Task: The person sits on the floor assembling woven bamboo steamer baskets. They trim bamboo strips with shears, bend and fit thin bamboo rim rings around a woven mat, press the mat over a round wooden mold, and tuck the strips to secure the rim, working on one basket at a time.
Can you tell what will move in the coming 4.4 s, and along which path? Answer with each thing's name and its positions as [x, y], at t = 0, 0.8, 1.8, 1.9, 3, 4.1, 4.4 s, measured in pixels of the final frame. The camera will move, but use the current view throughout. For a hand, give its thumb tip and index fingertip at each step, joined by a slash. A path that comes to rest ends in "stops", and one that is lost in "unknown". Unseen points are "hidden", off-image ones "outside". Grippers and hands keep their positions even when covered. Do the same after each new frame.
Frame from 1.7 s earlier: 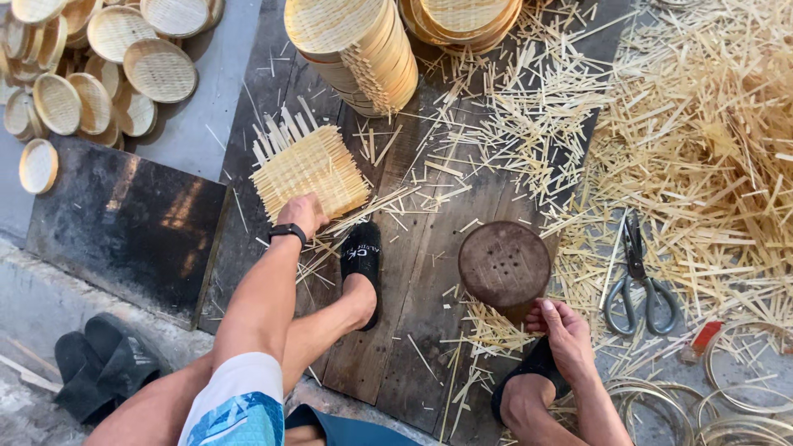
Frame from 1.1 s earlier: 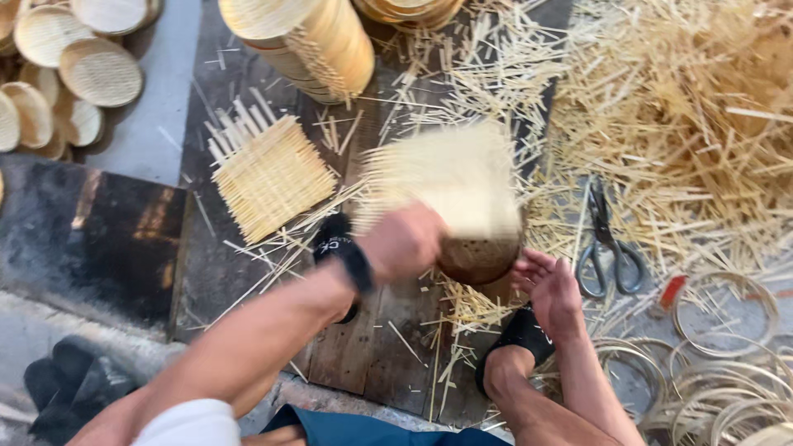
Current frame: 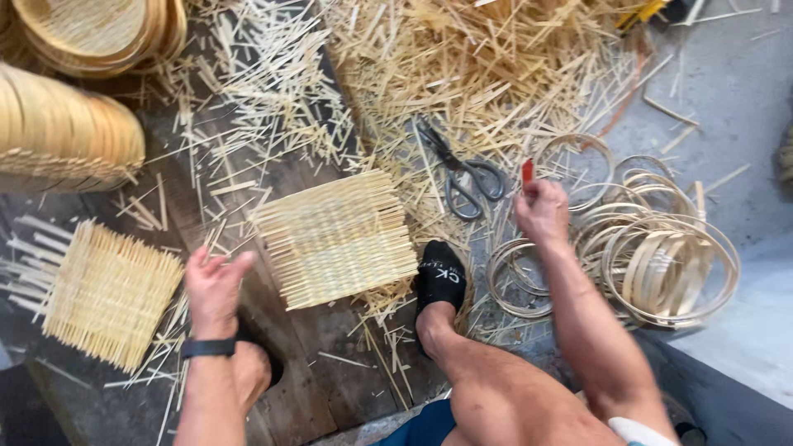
thin bamboo rim ring: [574, 172] [564, 165] [391, 258] [397, 261] [282, 195] [325, 256] [328, 226]
left hand: [250, 258]/[209, 245] [259, 241]/[241, 225] [327, 220]/[338, 221] [341, 222]/[350, 222] [201, 202]/[236, 195] [260, 201]/[274, 224] [273, 210]/[277, 210]
right hand: [515, 194]/[526, 186] [520, 210]/[518, 212] [473, 200]/[480, 168] [441, 229]/[439, 184] [375, 138]/[362, 175] [371, 168]/[377, 203] [379, 200]/[380, 187]

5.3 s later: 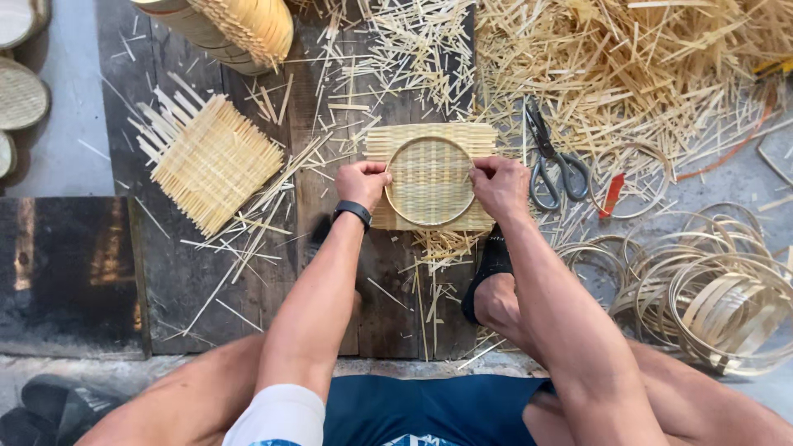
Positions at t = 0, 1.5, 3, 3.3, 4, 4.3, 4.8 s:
woven bamboo mat: [430, 177] [451, 161] [434, 190] [460, 158] [423, 171] [440, 165] [436, 164]
thin bamboo rim ring: [430, 181] [444, 181] [432, 192] [454, 163] [415, 181] [439, 174] [434, 171]
round wooden mold: hidden hidden hidden [454, 192] [417, 181] [442, 176] [437, 172]
large metal shears: [548, 155] [548, 155] [548, 155] [548, 155] [542, 163] [556, 186] [505, 188]
left hand: [389, 176]/[383, 168] [435, 141]/[436, 137] [426, 138]/[417, 158] [441, 177]/[430, 163] [443, 202]/[397, 157] [458, 200]/[441, 140] [457, 197]/[427, 150]
right hand: [473, 171]/[474, 161] [414, 229]/[416, 178] [454, 127]/[446, 151] [615, 147]/[635, 157] [541, 201]/[557, 186] [528, 214]/[533, 221] [489, 210]/[500, 226]

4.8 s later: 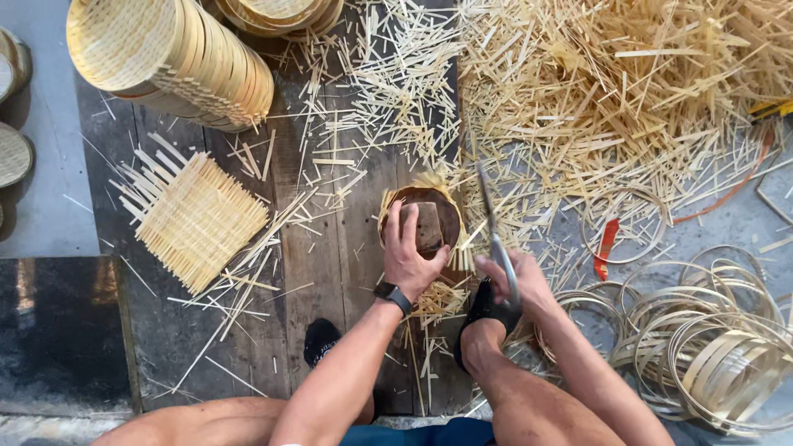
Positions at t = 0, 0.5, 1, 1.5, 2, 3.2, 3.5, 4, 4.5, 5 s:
woven bamboo mat: [423, 219] [431, 225] [431, 232] [435, 237] [427, 232] [424, 230] [421, 231] [424, 233] [426, 234] [421, 240]
thin bamboo rim ring: [421, 223] [429, 226] [430, 231] [436, 240] [428, 235] [423, 236] [421, 235] [424, 234] [426, 235] [421, 240]
round wooden mold: [424, 224] [431, 229] [437, 234] [444, 242] [435, 242] [426, 236] [426, 236] [429, 237] [430, 239] [434, 248]
large metal shears: [494, 240] [501, 234] [504, 229] [490, 223] [495, 225] [476, 218] [480, 219] [478, 221] [478, 222] [532, 209]
left hand: [446, 248]/[413, 203] [455, 252]/[425, 207] [439, 259]/[440, 214] [440, 264]/[448, 215] [419, 267]/[449, 227] [430, 255]/[413, 205] [424, 257]/[425, 208] [444, 254]/[424, 210] [428, 266]/[441, 222] [404, 202]/[399, 202]
right hand: [479, 260]/[492, 274] [516, 243]/[532, 239] [510, 237]/[531, 224] [500, 235]/[523, 218] [508, 231]/[522, 220] [498, 229]/[511, 214] [494, 234]/[516, 216] [490, 235]/[513, 217] [494, 236]/[513, 223] [510, 239]/[534, 219]

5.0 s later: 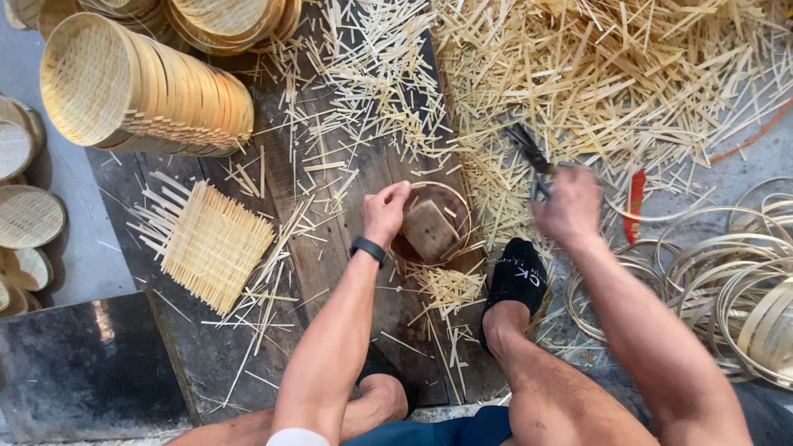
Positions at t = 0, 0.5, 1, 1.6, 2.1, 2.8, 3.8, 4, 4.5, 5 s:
woven bamboo mat: [431, 223] [447, 228] [441, 225] [440, 212] [447, 210] [450, 210] [381, 210] [382, 159] [49, 51] [63, 75]
thin bamboo rim ring: [431, 223] [447, 228] [441, 225] [440, 212] [449, 210] [452, 210] [381, 210] [382, 159] [49, 51] [63, 75]
round wooden mold: [431, 227] [431, 227] [443, 227] [440, 212] [461, 225] [463, 226] [472, 255] [473, 254] [475, 243] [476, 240]
left hand: [406, 187]/[403, 187] [435, 187]/[430, 180] [407, 220]/[404, 214] [427, 245]/[430, 244] [428, 237]/[422, 213] [434, 209]/[436, 195] [430, 225]/[419, 205] [385, 212]/[393, 195] [125, 94]/[123, 87] [126, 112]/[101, 71]
right hand: [526, 206]/[549, 179] [471, 208]/[476, 202] [478, 231]/[477, 234] [467, 236]/[464, 242] [458, 236]/[487, 200] [452, 242]/[479, 216] [485, 264]/[481, 240] [487, 258]/[484, 234] [495, 245]/[488, 222] [494, 243]/[487, 218]

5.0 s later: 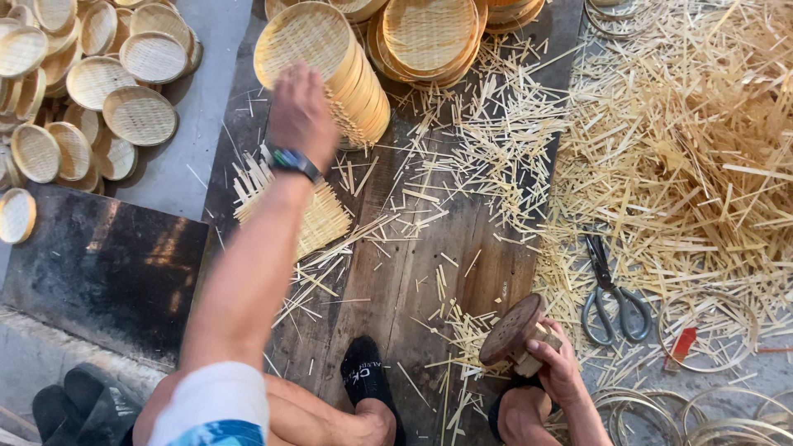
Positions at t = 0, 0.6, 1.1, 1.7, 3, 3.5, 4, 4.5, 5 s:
woven bamboo mat: [304, 217] [304, 217] [293, 212] [297, 215] [489, 293] stops
round wooden mold: [518, 333] [487, 282] [486, 282] [486, 282] hidden hidden hidden hidden hidden
left hand: [309, 103]/[312, 69] [449, 257]/[446, 238] [304, 234]/[306, 219] [296, 237]/[299, 234] [443, 282]/[433, 265] [440, 281]/[430, 269] [443, 281]/[434, 271] [429, 272]/[432, 269] [436, 281]/[432, 272]
right hand: [535, 344]/[534, 318] [512, 295]/[511, 297] [532, 321]/[522, 322] [533, 320]/[526, 317] [519, 303]/[524, 293] [516, 306]/[522, 298] [526, 309]/[529, 291] [513, 307]/[521, 293] [512, 308]/[521, 294]

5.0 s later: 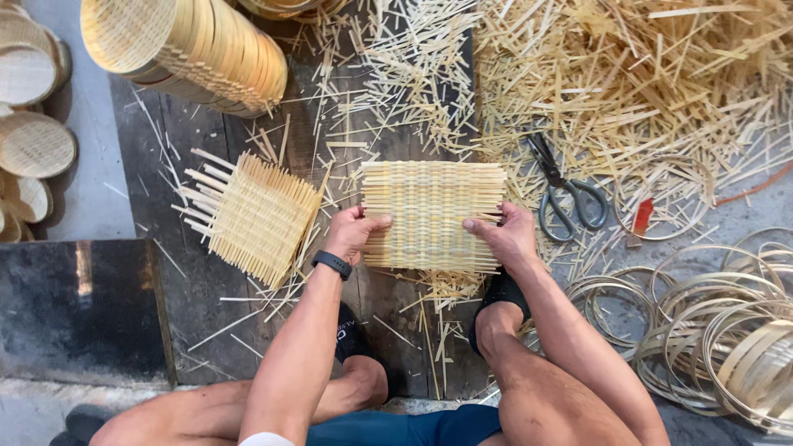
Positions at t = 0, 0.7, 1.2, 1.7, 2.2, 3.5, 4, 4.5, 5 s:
thin bamboo rim ring: [663, 197] [668, 206] [512, 254] [483, 360] [433, 202] [439, 211] stops
left hand: [388, 219]/[383, 211] [345, 212]/[316, 195] [442, 176]/[461, 173] [411, 195]/[428, 276] [352, 181]/[373, 189] [398, 201]/[394, 200] stops
right hand: [466, 223]/[473, 206] [617, 232]/[624, 228] [510, 312]/[512, 281] [446, 293]/[436, 281] [497, 167]/[478, 160] [483, 199]/[494, 189] [480, 200]/[488, 193] stops

